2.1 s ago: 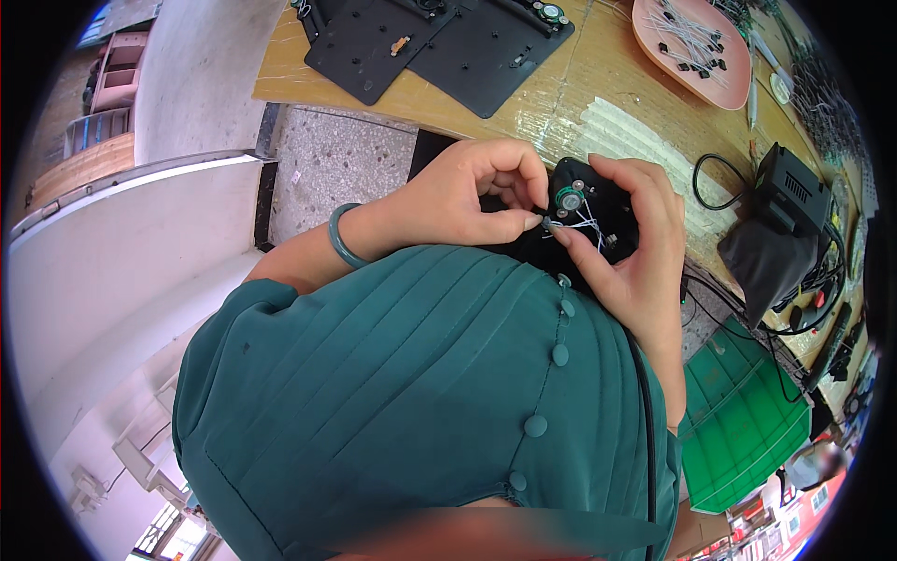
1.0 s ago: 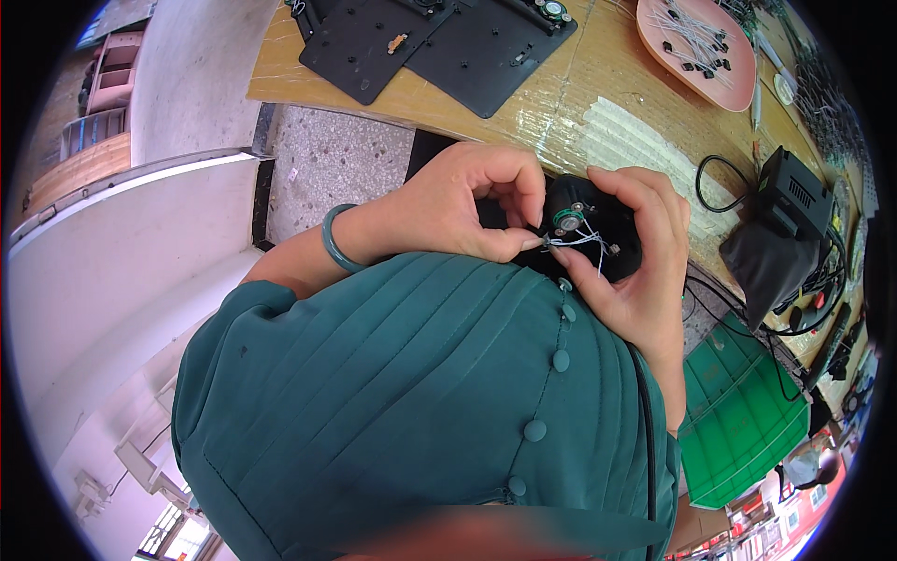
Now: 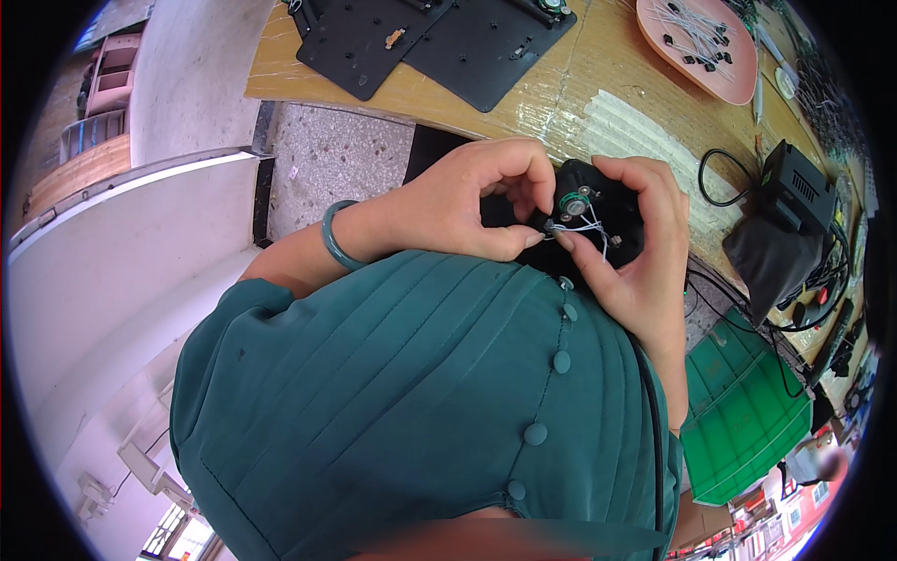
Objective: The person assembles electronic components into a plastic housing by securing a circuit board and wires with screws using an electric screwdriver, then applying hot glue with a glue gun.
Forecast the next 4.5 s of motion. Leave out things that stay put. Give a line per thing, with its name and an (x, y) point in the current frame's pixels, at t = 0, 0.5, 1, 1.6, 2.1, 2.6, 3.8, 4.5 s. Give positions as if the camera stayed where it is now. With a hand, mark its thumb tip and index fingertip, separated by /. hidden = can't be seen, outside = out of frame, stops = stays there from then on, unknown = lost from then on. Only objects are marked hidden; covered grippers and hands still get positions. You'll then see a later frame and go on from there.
black plastic housing plate with loose white wires: (582, 226) (585, 225) (585, 228) (604, 230) (605, 233) (607, 236) (643, 211) (621, 219)
left hand: (533, 239)/(536, 208) (537, 237)/(532, 203) (532, 240)/(520, 198) (560, 245)/(584, 202) (556, 241)/(588, 225) (564, 247)/(595, 230) (586, 213)/(638, 184) (564, 218)/(612, 192)
right hand: (579, 237)/(606, 167) (580, 242)/(607, 166) (582, 241)/(610, 173) (586, 247)/(619, 169) (584, 255)/(618, 195) (578, 259)/(604, 202) (622, 231)/(671, 182) (606, 231)/(649, 179)

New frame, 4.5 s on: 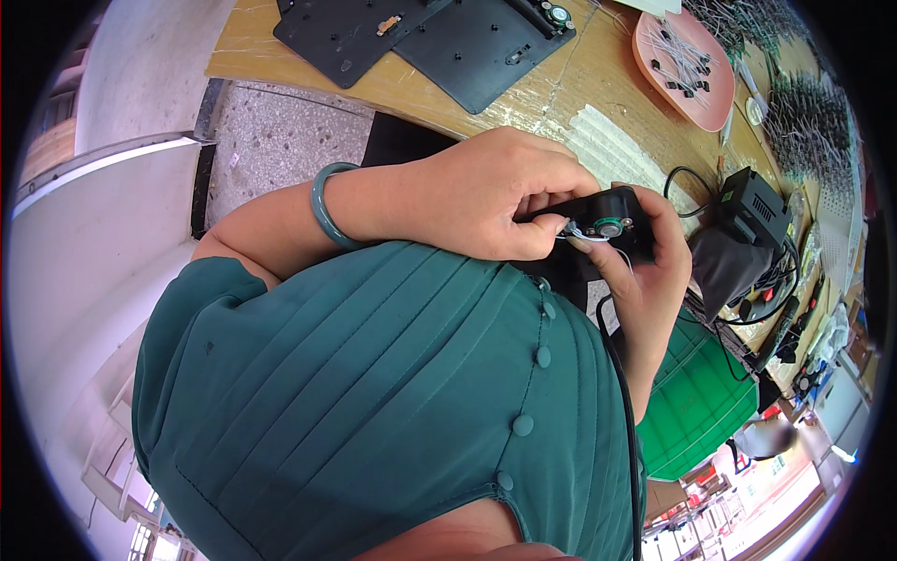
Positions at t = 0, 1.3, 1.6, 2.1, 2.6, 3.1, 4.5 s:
black plastic housing plate with loose white wires: (596, 229) (585, 166) stops
left hand: (544, 226)/(591, 204) (543, 157)/(570, 105) (567, 146)/(598, 111) (571, 129)/(576, 123) (562, 135)/(594, 98) (582, 131)/(583, 121) (563, 130)/(578, 118)
right hand: (580, 238)/(622, 192) (607, 167)/(626, 151) (612, 165)/(627, 146) (627, 165)/(639, 141) (625, 173)/(629, 169) (615, 182)/(649, 141) (620, 169)/(641, 147)

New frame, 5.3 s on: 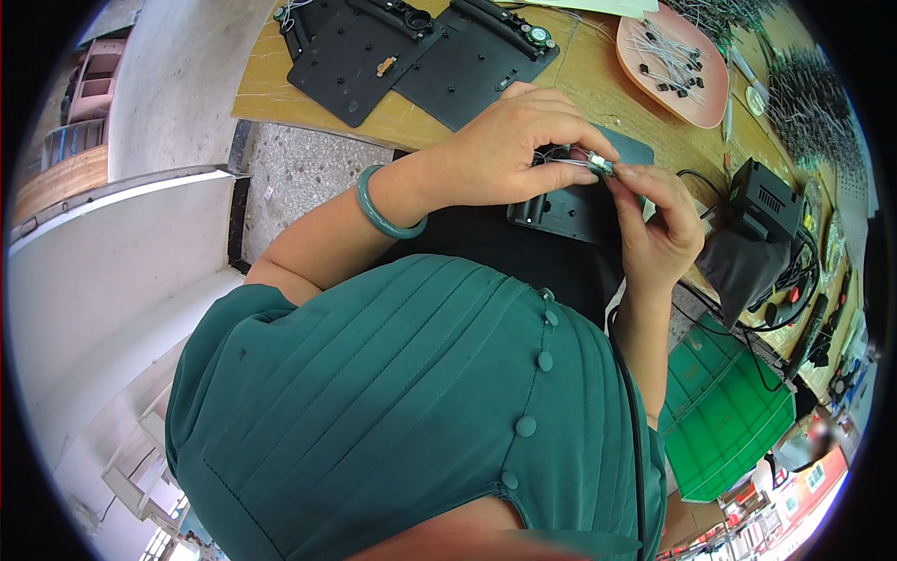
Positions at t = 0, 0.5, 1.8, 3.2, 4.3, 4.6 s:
black plastic housing plate with loose white wires: (580, 191) (598, 172) stops
black gun-shaped tool with red trigger: (789, 300) (789, 300) (790, 296) (796, 286) (821, 225) (831, 171)
black electric screwdriver: (809, 332) (809, 332) (809, 332) (809, 332) (792, 319) (804, 359)
small narrow green circuit board: (600, 164) (603, 168) (564, 92) (572, 121) hidden hidden
left hand: (581, 179)/(599, 158) (573, 183)/(584, 162) (549, 110)/(555, 81) (556, 128)/(566, 112) (781, 296)/(777, 259) (794, 276)/(792, 244)
right hand: (616, 181)/(625, 172) (615, 177)/(630, 158) (788, 286)/(778, 308) (780, 306)/(784, 289) (772, 327)/(777, 336) (783, 356)/(778, 363)

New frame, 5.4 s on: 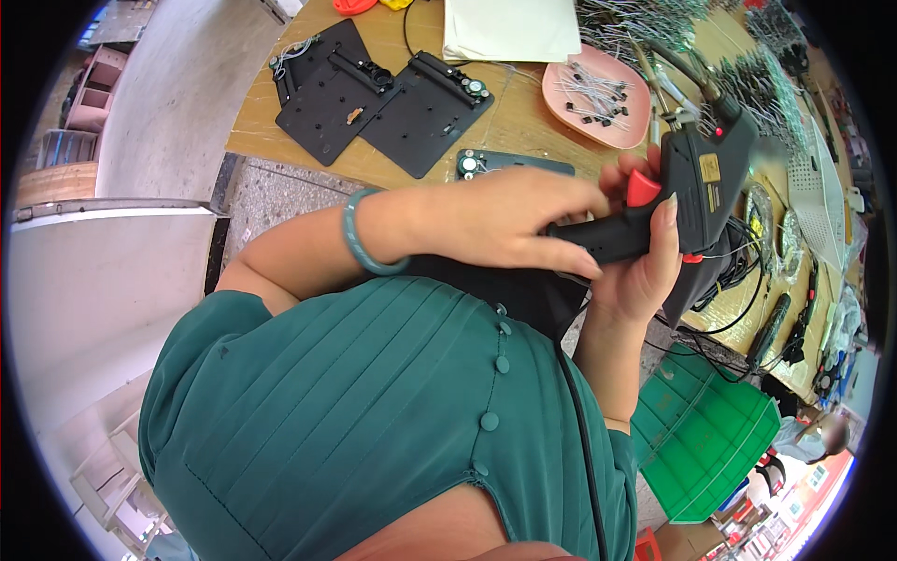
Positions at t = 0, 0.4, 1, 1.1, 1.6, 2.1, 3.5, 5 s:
black gun-shaped tool with red trigger: (692, 182) (675, 208) (805, 443) (798, 337) (758, 295) (748, 300) stops
black electric screwdriver: (768, 331) (768, 331) (768, 331) (768, 331) (768, 331) (768, 326) (737, 318) hidden
small narrow green circuit board: hidden (539, 198) (507, 189) (506, 186) (496, 193) (476, 204) hidden (513, 210)
left hand: (582, 265)/(593, 213) (511, 202)/(516, 182) (495, 187)/(502, 175) (495, 185)/(503, 174) (485, 187)/(495, 176) (464, 200)/(484, 192) (652, 294)/(686, 244) outside
right hand: (674, 203)/(657, 150) (655, 233)/(646, 192) (806, 423)/(802, 421) (799, 334)/(792, 334) (755, 296)/(747, 299) (749, 335)/(756, 355) (686, 356)/(723, 297) unknown

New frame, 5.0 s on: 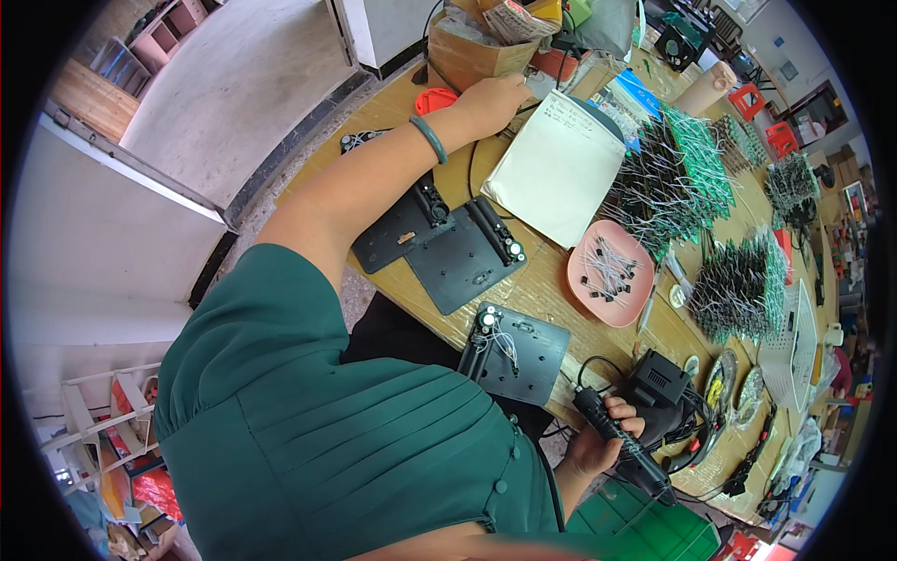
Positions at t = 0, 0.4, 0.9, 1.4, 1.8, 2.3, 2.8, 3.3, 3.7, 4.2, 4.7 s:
black electric screwdriver: hidden (619, 442) (622, 436) (625, 436) (624, 437) (625, 440) (620, 440) (622, 442) (657, 527) (698, 497) (711, 479)
left hand: (515, 100)/(525, 98) (522, 121)/(525, 120) (550, 116)/(554, 103) (527, 126)/(526, 126) (509, 116)/(512, 113) (522, 138)/(555, 127) (521, 101)/(525, 90) (522, 271)/(537, 243) (487, 345)/(510, 328) (494, 334)/(509, 326) (496, 333)/(511, 325)

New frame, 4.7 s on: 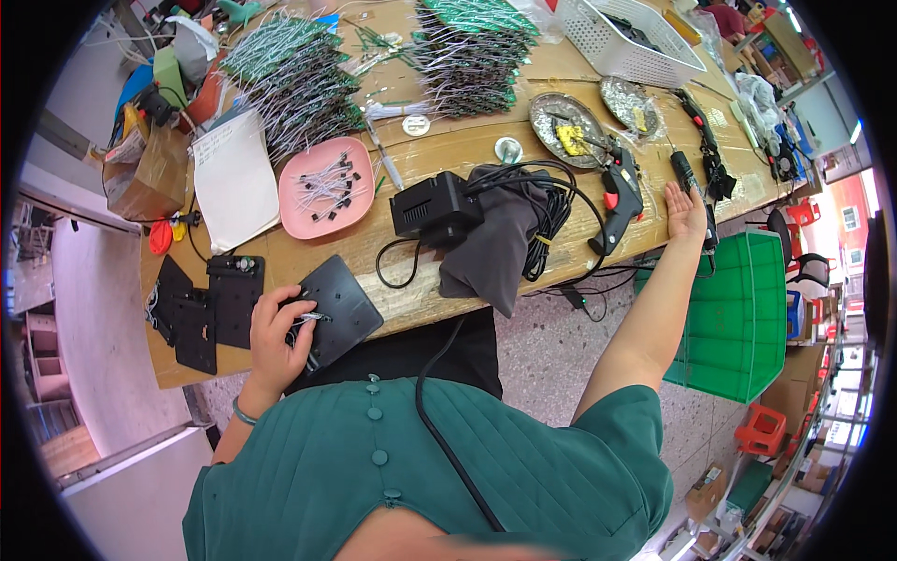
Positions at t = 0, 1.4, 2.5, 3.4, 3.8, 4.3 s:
black plastic housing plate with loose white wires: (331, 311) (321, 321) (281, 316) (281, 316) (281, 316) (301, 314)
black plastic housing plate with open slot: (195, 332) (213, 329) (252, 337) (468, 293) (456, 308) (444, 317)
black plastic housing plate with round silver fitting: (235, 299) (235, 299) (235, 299) (248, 303) (207, 277) (196, 289)
black electric screwdriver: (695, 203) (649, 216) stops
left hand: (309, 324)/(308, 308) (208, 305)/(202, 272) (206, 341)/(206, 309) (224, 283)/(217, 260) (173, 276)/(166, 265) (315, 309)/(305, 276)
right hand: (692, 184)/(679, 187) (362, 330)/(348, 301) (350, 352)/(371, 258) (476, 245)/(456, 240) (467, 258)/(448, 245) (463, 278)/(445, 244)

